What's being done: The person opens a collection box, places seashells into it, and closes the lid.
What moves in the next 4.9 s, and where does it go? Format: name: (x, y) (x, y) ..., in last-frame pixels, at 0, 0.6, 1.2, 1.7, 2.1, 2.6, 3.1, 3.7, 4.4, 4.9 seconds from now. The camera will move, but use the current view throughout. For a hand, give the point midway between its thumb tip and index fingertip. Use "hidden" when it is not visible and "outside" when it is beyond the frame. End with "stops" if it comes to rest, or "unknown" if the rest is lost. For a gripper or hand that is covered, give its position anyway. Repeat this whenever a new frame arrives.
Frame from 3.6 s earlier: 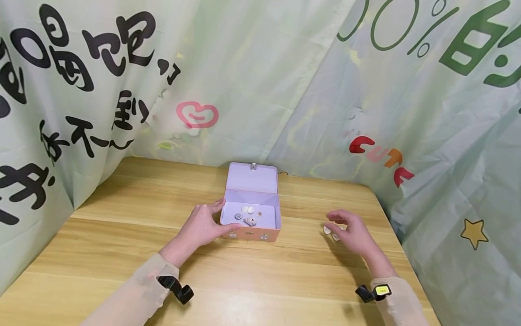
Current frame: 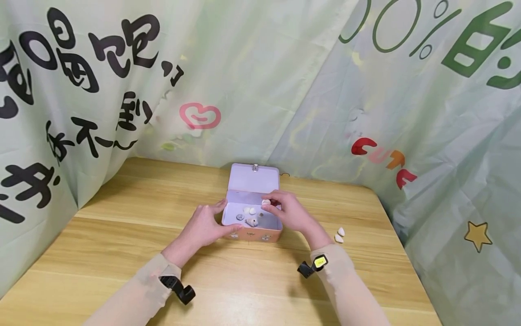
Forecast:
small white seashell: (266, 202) (255, 203) (252, 205) (248, 214) stops
small white seashell: (341, 232) (341, 232) (341, 232) (341, 232) (341, 232) (341, 232) (341, 232) (341, 231) (336, 224) (305, 207)
right hand: (266, 205) (255, 205) (252, 207) (258, 205) (282, 206) (323, 217) (347, 229) (343, 233) (338, 224) (306, 208)

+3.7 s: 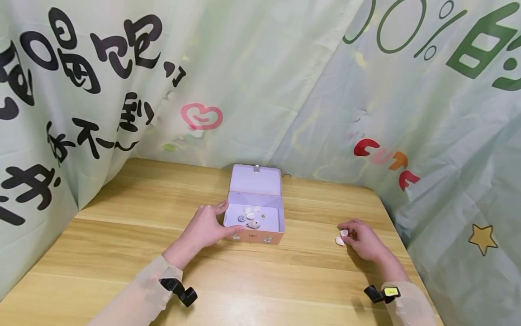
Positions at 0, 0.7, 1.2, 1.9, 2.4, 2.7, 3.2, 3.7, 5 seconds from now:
small white seashell: (344, 233) (339, 226) (308, 208) (276, 203) (265, 204) (265, 204) (261, 205) hidden (264, 221)
right hand: (345, 234) (341, 225) (308, 210) (275, 205) (264, 207) (265, 206) (261, 208) (261, 209) (322, 224)

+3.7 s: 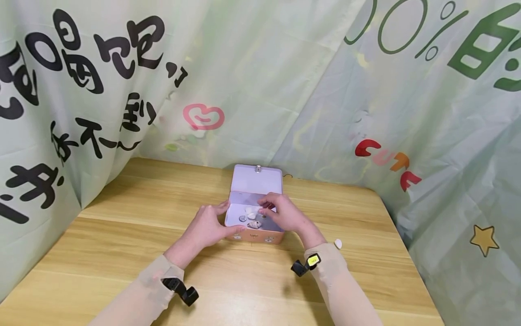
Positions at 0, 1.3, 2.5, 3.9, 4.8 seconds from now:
small white seashell: (339, 244) hidden (339, 241) (315, 211) (279, 205)
right hand: (262, 209) (323, 224) (340, 243) (315, 213) (279, 207)

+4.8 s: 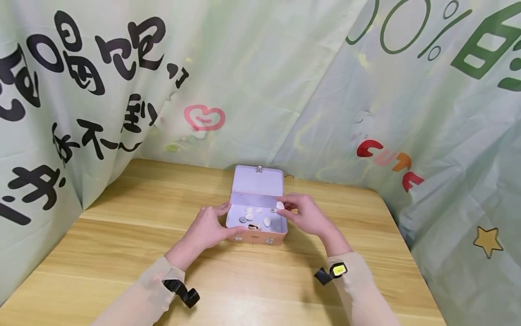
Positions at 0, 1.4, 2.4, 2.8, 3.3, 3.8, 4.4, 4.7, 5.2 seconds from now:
small white seashell: (280, 206) (259, 211) stops
left hand: (242, 216) (241, 217) (237, 184) (239, 182) (241, 180) (240, 175) stops
right hand: (280, 208) (267, 213) (292, 185) (289, 188) (288, 188) (290, 184) (291, 183) (292, 184) (293, 188)

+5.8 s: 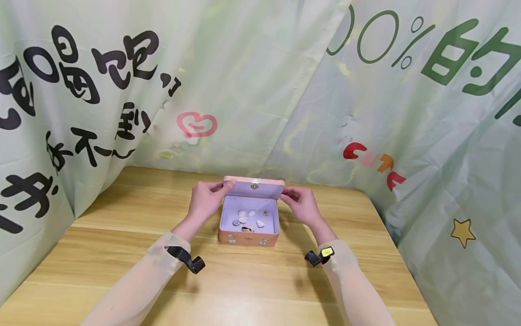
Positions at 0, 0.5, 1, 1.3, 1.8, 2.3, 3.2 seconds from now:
left hand: (235, 184) (234, 187) (233, 191) (232, 193) (232, 197) (233, 207) (231, 220)
right hand: (284, 195) (284, 201) (265, 209) (259, 209) (258, 213) (256, 228) (254, 243)

